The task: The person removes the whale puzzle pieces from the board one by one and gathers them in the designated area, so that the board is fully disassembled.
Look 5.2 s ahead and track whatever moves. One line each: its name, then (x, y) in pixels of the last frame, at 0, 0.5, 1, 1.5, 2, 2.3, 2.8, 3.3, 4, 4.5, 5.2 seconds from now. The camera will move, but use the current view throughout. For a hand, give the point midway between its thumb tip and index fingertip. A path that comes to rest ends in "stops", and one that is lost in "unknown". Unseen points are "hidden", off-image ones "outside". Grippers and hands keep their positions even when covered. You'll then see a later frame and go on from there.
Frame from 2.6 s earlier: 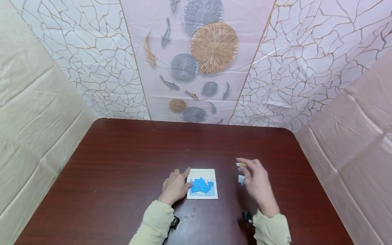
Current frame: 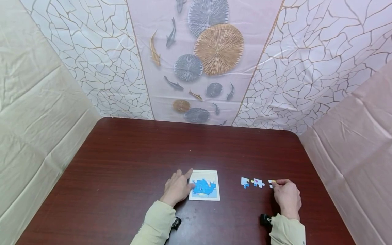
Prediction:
right hand: (278, 182) (278, 182) (278, 177) (248, 167) (212, 173) (200, 178) (198, 182) stops

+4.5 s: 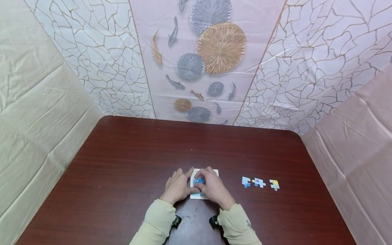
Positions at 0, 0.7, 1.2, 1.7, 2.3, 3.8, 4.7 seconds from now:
blue and white whale-head puzzle piece: (198, 182) (198, 182) (203, 180) (227, 185) (246, 196) stops
right hand: (199, 181) (200, 180) (205, 177) (230, 183) (250, 192) stops

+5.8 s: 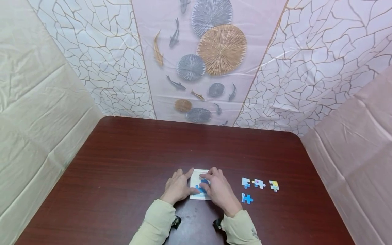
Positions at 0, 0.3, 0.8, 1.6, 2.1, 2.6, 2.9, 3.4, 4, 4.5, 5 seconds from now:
blue whale-body puzzle piece: (204, 182) (204, 182) (203, 183) (204, 182) (204, 182) (204, 181) (204, 182) (204, 182) (204, 181) (207, 181) (238, 181)
right hand: (204, 180) (202, 181) (202, 181) (206, 180) (206, 180) (205, 180) (205, 180) (206, 180) (207, 179) (211, 176) (241, 175)

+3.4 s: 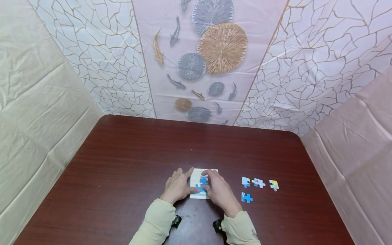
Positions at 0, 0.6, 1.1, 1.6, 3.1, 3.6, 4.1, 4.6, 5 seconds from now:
blue whale-body puzzle piece: (204, 181) (204, 181) (207, 180) (238, 180) (261, 198) stops
right hand: (206, 179) (207, 178) (211, 175) (241, 174) (267, 193) (267, 194) (266, 195) (266, 196) (265, 192)

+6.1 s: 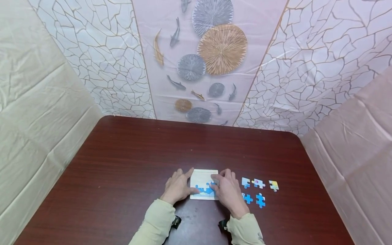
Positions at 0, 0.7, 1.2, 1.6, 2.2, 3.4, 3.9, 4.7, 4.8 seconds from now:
right hand: (215, 180) (215, 182) (215, 183) (216, 182) (215, 183) (217, 189) (215, 187) stops

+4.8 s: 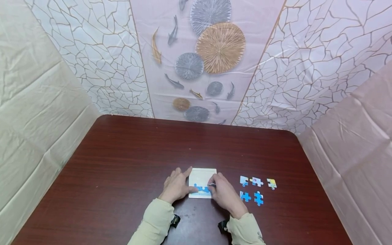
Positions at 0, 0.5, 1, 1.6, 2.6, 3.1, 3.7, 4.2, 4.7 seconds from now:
pale whale-tail puzzle piece: (212, 184) (220, 180) (263, 183) (268, 194) (269, 198) stops
right hand: (212, 185) (221, 181) (263, 180) (273, 191) (276, 195) (276, 195) stops

